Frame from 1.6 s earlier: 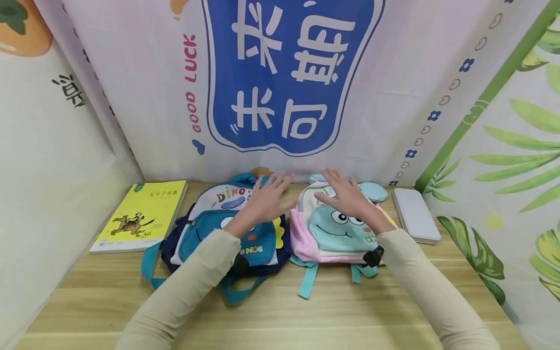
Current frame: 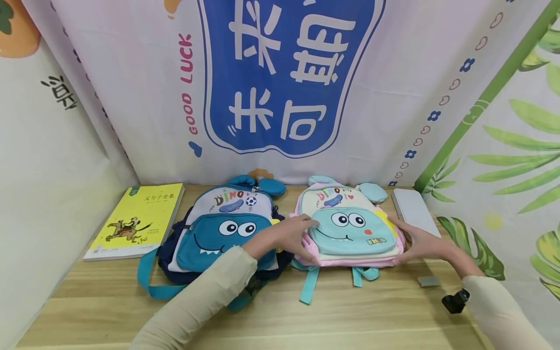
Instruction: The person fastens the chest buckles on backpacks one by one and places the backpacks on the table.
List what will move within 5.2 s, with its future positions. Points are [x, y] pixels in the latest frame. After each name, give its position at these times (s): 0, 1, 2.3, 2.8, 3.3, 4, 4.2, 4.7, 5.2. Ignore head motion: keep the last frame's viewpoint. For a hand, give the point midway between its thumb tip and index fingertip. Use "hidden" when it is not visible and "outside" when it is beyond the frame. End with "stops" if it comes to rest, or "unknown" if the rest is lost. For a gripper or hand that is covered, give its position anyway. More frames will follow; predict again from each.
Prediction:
pink dinosaur backpack: [347, 227] [347, 226] [361, 216] [358, 214] [356, 213] [342, 212] [339, 211] [333, 210] [330, 211]
left hand: [312, 241] [311, 242] [327, 244] [325, 244] [327, 243] [323, 239] [319, 236] [308, 186] [316, 164]
right hand: [382, 237] [383, 234] [381, 186] [375, 183] [363, 178] [335, 173] [329, 173] [318, 172] [311, 169]

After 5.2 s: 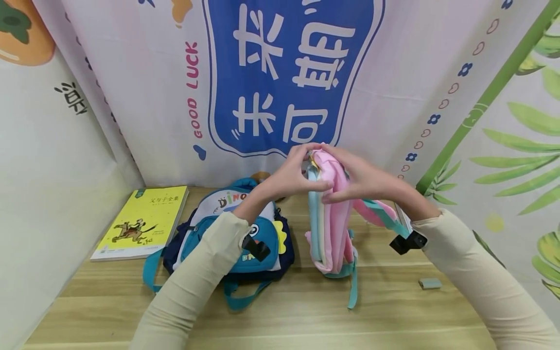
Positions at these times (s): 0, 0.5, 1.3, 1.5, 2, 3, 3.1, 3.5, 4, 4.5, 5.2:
pink dinosaur backpack: [331, 211] [329, 211] [317, 210] [316, 210] [313, 210] [303, 212] [302, 212] [307, 216] [317, 219] [327, 222] [335, 226]
left hand: [318, 166] [312, 170] [296, 169] [294, 169] [287, 169] [269, 176] [268, 177] [270, 183] [278, 190] [286, 195] [291, 200]
right hand: [313, 171] [322, 177] [345, 201] [345, 207] [332, 233] [315, 239] [316, 240] [323, 242] [336, 243] [347, 244] [355, 244]

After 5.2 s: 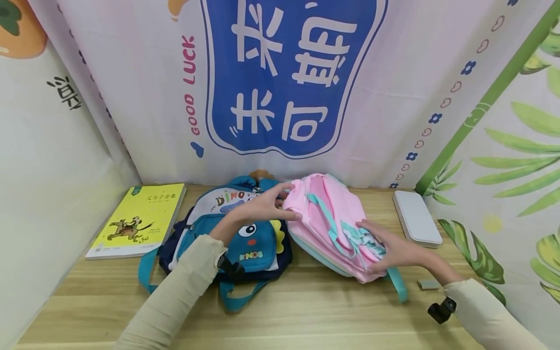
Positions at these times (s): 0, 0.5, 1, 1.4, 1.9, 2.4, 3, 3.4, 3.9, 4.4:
pink dinosaur backpack: [333, 226] [337, 229] [342, 231] [346, 232] stops
left hand: [289, 200] [293, 218] [298, 230] [302, 237] [306, 241] [305, 242] [312, 225] [344, 227] [360, 239] [360, 242]
right hand: [354, 244] [357, 247] [363, 247] [366, 246] [368, 244] [366, 245] stops

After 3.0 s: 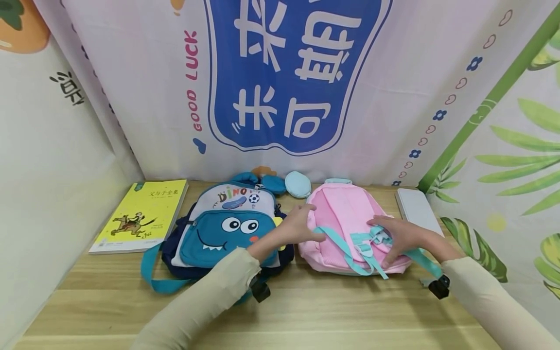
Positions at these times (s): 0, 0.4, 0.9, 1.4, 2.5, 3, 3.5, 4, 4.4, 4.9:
left hand: [314, 222] [346, 224] [361, 236] [362, 239] [361, 237] [360, 236] [350, 237] [346, 237] stops

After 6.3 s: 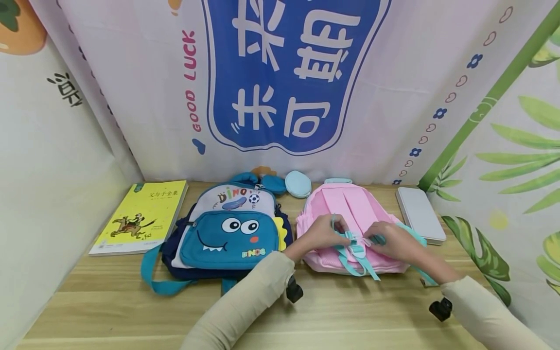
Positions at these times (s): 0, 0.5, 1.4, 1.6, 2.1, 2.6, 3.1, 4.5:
right hand: [359, 242] [361, 239] [361, 225] [361, 225] [359, 228] stops

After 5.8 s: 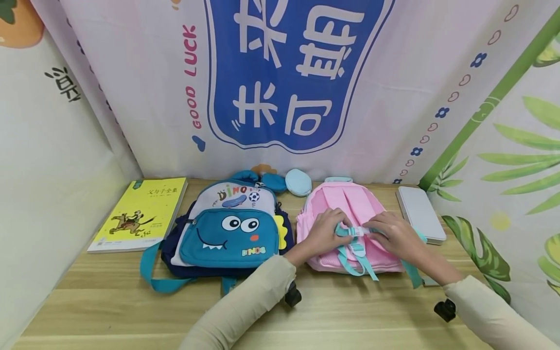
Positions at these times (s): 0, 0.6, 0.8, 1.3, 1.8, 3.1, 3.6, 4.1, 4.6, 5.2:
left hand: [344, 232] [344, 233] [344, 233] [344, 233] [345, 233] [344, 237] [345, 234] [341, 223] [325, 216] [280, 209]
right hand: [358, 230] [358, 231] [358, 231] [357, 231] [357, 232] [354, 236] [351, 236] [351, 230] [338, 222] [315, 212]

